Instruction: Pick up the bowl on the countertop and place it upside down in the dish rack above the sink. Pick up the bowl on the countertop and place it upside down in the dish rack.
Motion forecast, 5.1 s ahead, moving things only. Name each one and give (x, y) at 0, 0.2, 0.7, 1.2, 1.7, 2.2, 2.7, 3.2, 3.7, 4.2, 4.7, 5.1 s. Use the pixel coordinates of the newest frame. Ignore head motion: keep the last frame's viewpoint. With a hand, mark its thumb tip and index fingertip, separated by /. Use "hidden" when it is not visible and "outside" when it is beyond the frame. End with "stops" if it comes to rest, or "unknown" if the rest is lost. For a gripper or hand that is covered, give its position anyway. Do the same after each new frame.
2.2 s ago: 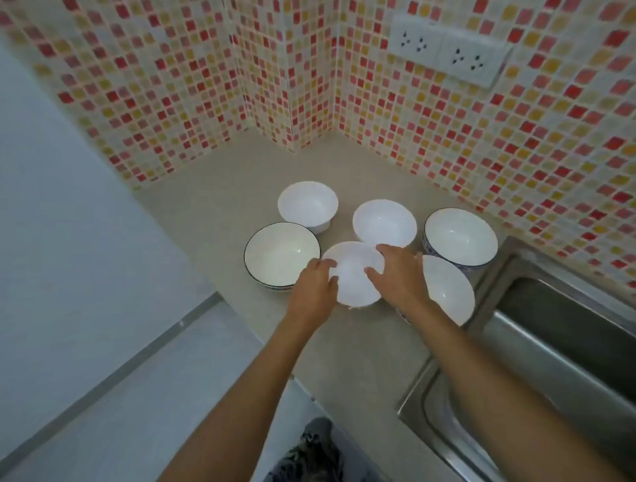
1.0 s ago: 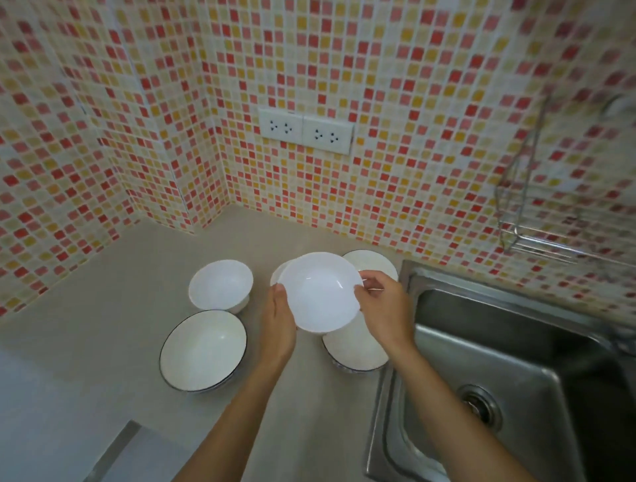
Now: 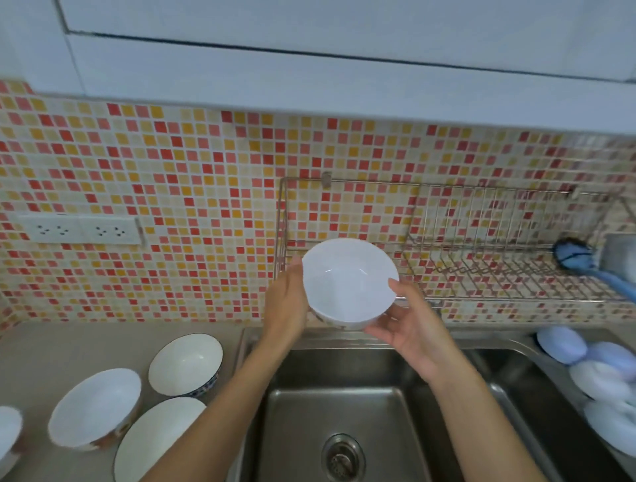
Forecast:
white bowl with red-orange print: (350, 282) (401, 254) (410, 240) (383, 250) (387, 256) (389, 260) stops
white bowl with bear cartoon print: (96, 409) (96, 409) (96, 409) (96, 409) (96, 409) (96, 409) (96, 409) (96, 409) (96, 409) (96, 409) (96, 405) (87, 382)
left hand: (297, 258)/(316, 258) (337, 258)/(343, 251) (355, 286)/(337, 264) (352, 287)/(333, 266) (352, 287)/(335, 266) (353, 288)/(335, 267) (354, 288)/(336, 267) (338, 311)/(325, 279) (264, 355)/(246, 321) (47, 433)/(18, 416) (58, 423)/(46, 419) (42, 409)/(38, 400)
right hand: (383, 287)/(382, 278) (432, 262)/(433, 258) (402, 252)/(431, 222) (388, 277)/(381, 237) (390, 285)/(375, 241) (387, 274)/(384, 243) (385, 273)/(388, 248) (389, 281)/(398, 265) (311, 318)/(318, 286) (120, 404)/(139, 363) (118, 399)/(140, 383) (113, 389)/(122, 377)

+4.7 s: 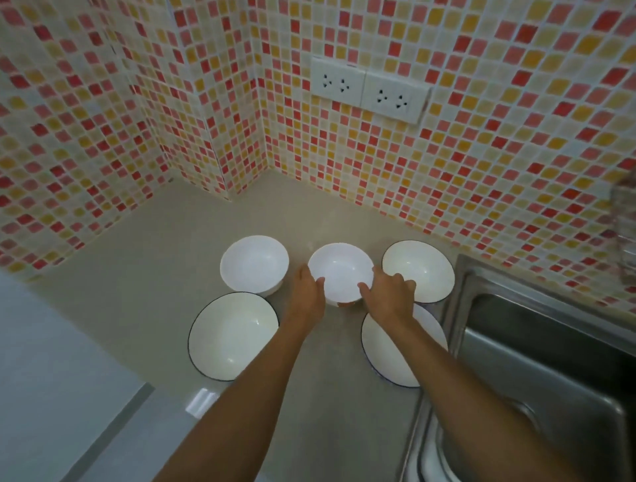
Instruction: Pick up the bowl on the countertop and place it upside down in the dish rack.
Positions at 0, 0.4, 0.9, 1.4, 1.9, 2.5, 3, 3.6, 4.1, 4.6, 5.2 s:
white bowl with bear cartoon print: (341, 272) (345, 252) (472, 294) outside outside outside outside outside outside stops
left hand: (322, 276)/(308, 266) (314, 259)/(307, 249) (438, 272)/(436, 260) outside outside outside outside outside outside outside (510, 279)/(495, 233)
right hand: (362, 278)/(376, 270) (371, 271)/(375, 262) (496, 328)/(504, 309) outside outside outside outside outside outside outside (584, 307)/(610, 268)

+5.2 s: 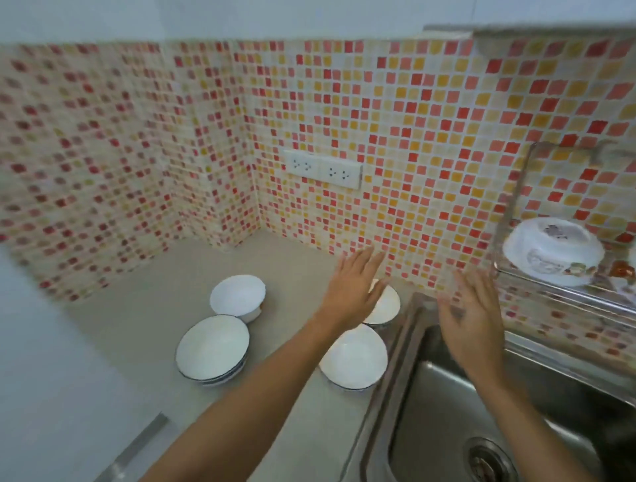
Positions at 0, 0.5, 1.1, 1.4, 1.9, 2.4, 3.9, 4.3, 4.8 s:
white bowl with green print: (237, 298) (237, 298) (262, 275) (319, 278) (469, 330) outside outside outside outside
left hand: (387, 277)/(382, 250) (215, 285)/(206, 278) (236, 260)/(242, 258) (291, 256)/(299, 258) (400, 274)/(403, 260) (588, 297)/(584, 256) (589, 312)/(569, 266) (619, 314)/(572, 250) (407, 330)/(393, 296)
right hand: (437, 293)/(455, 268) (253, 296)/(268, 290) (274, 284)/(285, 276) (322, 290)/(339, 280) (499, 347)/(500, 331) outside outside outside (535, 346)/(575, 320)

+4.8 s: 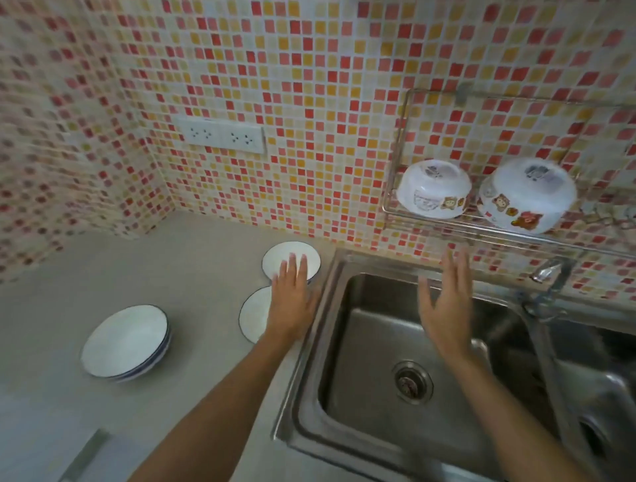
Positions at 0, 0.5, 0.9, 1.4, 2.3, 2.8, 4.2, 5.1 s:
blue floral ceramic bowl: (258, 315) (274, 318) (276, 309) (418, 196) (443, 158) (429, 184) stops
left hand: (318, 284)/(304, 255) (243, 320)/(242, 319) (241, 300)/(250, 300) (347, 181)/(364, 174) (412, 224)/(409, 191) (411, 225)/(408, 189) (357, 269)/(345, 238) (96, 349)/(92, 349)
right hand: (421, 275)/(449, 246) (294, 329)/(302, 316) (296, 328)/(300, 310) (453, 219)/(443, 212) (445, 194)/(464, 130) (447, 211)/(436, 160) (393, 274)/(405, 239) (165, 338)/(163, 330)

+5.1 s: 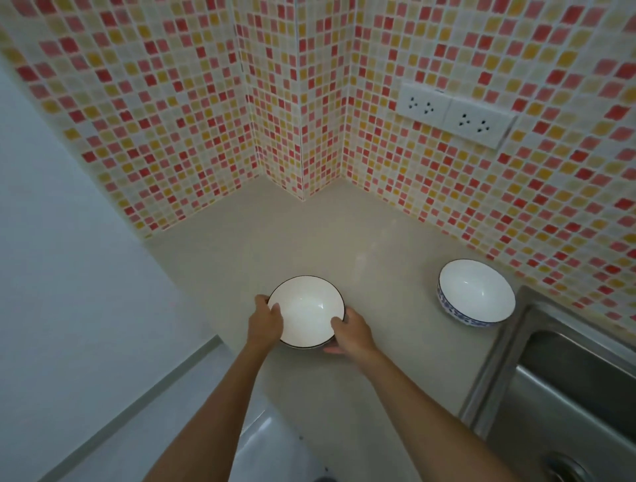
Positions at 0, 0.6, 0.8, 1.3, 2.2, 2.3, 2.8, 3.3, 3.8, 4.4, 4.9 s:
dark-rimmed bowl with blue patterned bands: (306, 312) (619, 315) outside hidden outside outside outside outside stops
left hand: (275, 307)/(269, 302) (527, 247)/(540, 243) outside outside outside outside outside outside outside (452, 279)/(436, 270) (446, 281)/(445, 266)
right hand: (336, 323)/(331, 311) outside/(604, 312) outside unknown

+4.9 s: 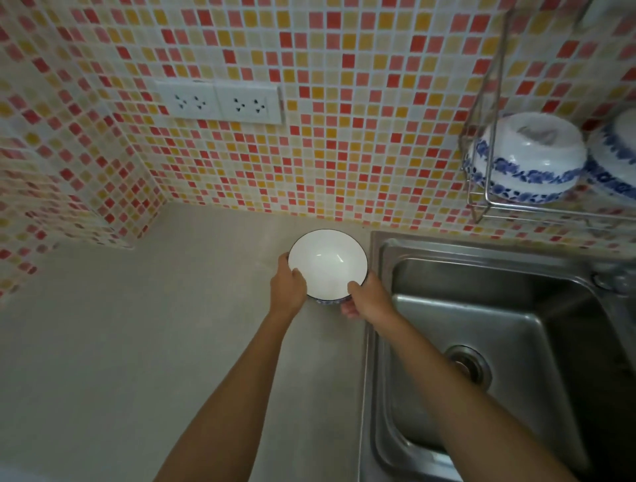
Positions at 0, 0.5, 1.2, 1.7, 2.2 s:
blue floral ceramic bowl: (327, 265) (455, 196) outside (563, 131) (540, 139)
left hand: (295, 271)/(290, 255) (388, 176)/(396, 145) (548, 216)/(536, 175) (551, 218)/(542, 177) (545, 220)/(535, 178)
right hand: (352, 287)/(351, 275) (515, 231)/(486, 211) outside (591, 181)/(608, 100) (576, 181)/(568, 113)

